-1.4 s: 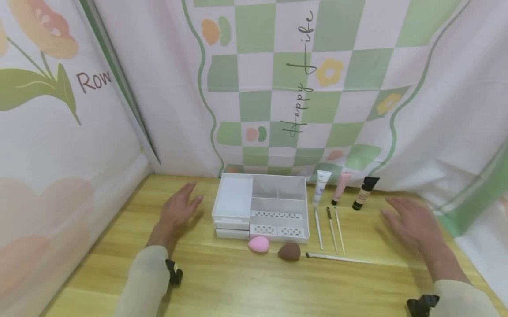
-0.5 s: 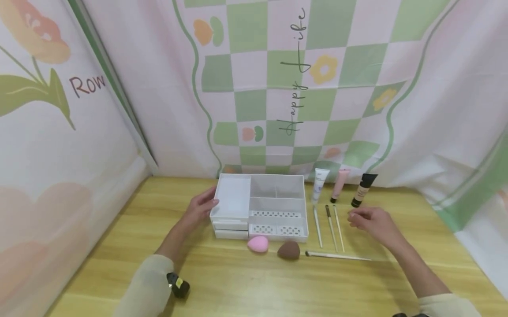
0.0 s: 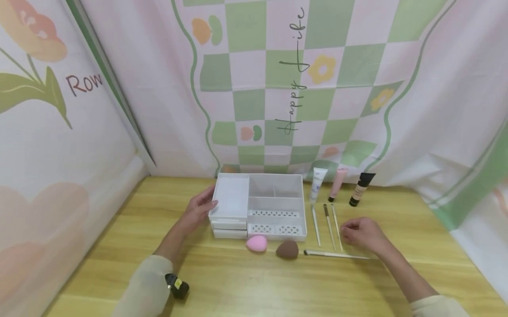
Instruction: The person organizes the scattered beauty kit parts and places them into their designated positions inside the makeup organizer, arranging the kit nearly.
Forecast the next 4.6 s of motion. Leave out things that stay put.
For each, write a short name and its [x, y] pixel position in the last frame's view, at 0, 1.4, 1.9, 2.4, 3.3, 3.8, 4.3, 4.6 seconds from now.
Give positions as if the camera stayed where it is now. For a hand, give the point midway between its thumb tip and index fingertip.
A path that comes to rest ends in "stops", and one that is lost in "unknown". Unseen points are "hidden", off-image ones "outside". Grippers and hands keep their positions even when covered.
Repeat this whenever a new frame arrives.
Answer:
thin white makeup brush with pale tip: [337, 228] [337, 228] [337, 228] [338, 226] [337, 222] [332, 217] [318, 212] [313, 210]
right hand: [353, 229] [352, 242] [350, 244] [352, 243] [350, 235] [344, 230] [331, 226] [325, 225]

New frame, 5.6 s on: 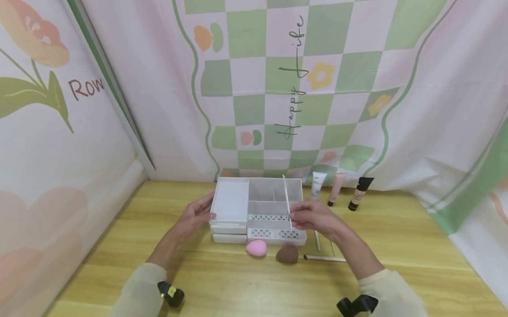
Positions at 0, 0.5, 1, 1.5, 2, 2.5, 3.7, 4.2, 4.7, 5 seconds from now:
thin white makeup brush with pale tip: [287, 202] [270, 201] [253, 198] [240, 195] [234, 194] [231, 197] [231, 199] stops
right hand: [300, 215] [284, 212] [265, 210] [251, 207] [243, 204] [240, 208] [241, 209] [241, 208] [248, 207] [256, 205]

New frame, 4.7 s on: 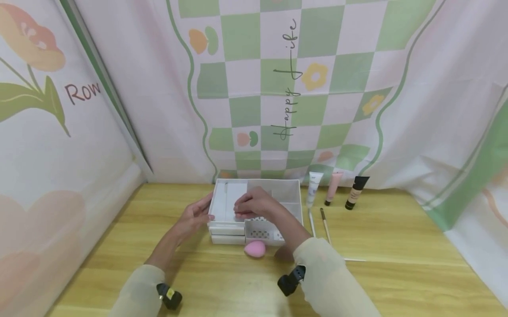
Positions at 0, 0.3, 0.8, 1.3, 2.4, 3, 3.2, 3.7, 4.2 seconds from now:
right hand: [246, 208] [254, 206] [270, 204] [286, 202] [331, 214] [337, 225] [337, 229] [338, 236] [338, 237]

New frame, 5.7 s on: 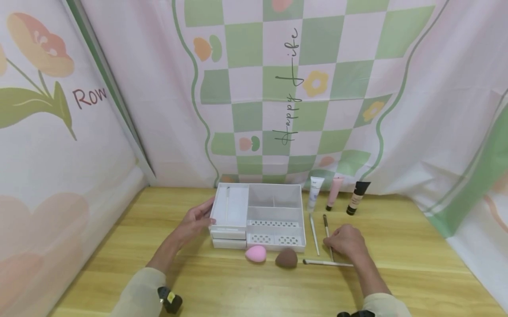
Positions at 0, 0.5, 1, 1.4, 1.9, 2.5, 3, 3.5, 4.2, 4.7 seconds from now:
white makeup brush with dark tip: [329, 238] [330, 236] [329, 235] [329, 233] [325, 229] [322, 225] [320, 223] [315, 217] [304, 214] [299, 211]
right hand: [339, 246] [339, 244] [340, 241] [340, 239] [336, 235] [333, 231] [330, 229] [323, 223] [313, 219] [308, 217]

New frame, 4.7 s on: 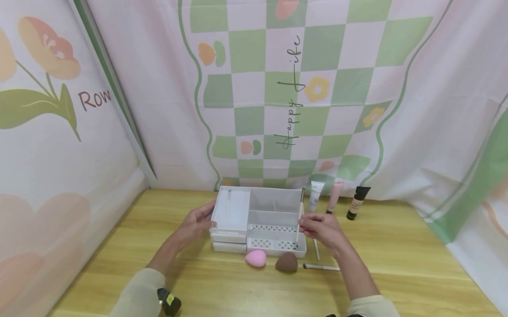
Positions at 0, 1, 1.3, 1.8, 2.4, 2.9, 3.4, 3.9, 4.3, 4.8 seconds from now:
white makeup brush with dark tip: [300, 215] [290, 213] [287, 212] [280, 211] [269, 210] [260, 208] [251, 206] [245, 205] [239, 205] [237, 206]
right hand: [308, 221] [300, 219] [295, 219] [289, 217] [279, 216] [270, 214] [262, 212] [255, 209] [249, 209] [247, 210]

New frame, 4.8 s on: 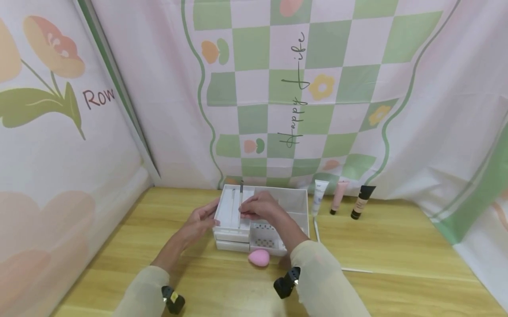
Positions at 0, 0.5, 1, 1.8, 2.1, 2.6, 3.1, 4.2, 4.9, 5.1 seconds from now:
right hand: [250, 209] [250, 211] [250, 211] [251, 212] [251, 211] [251, 210] [251, 211] [314, 202] [333, 226] [335, 234]

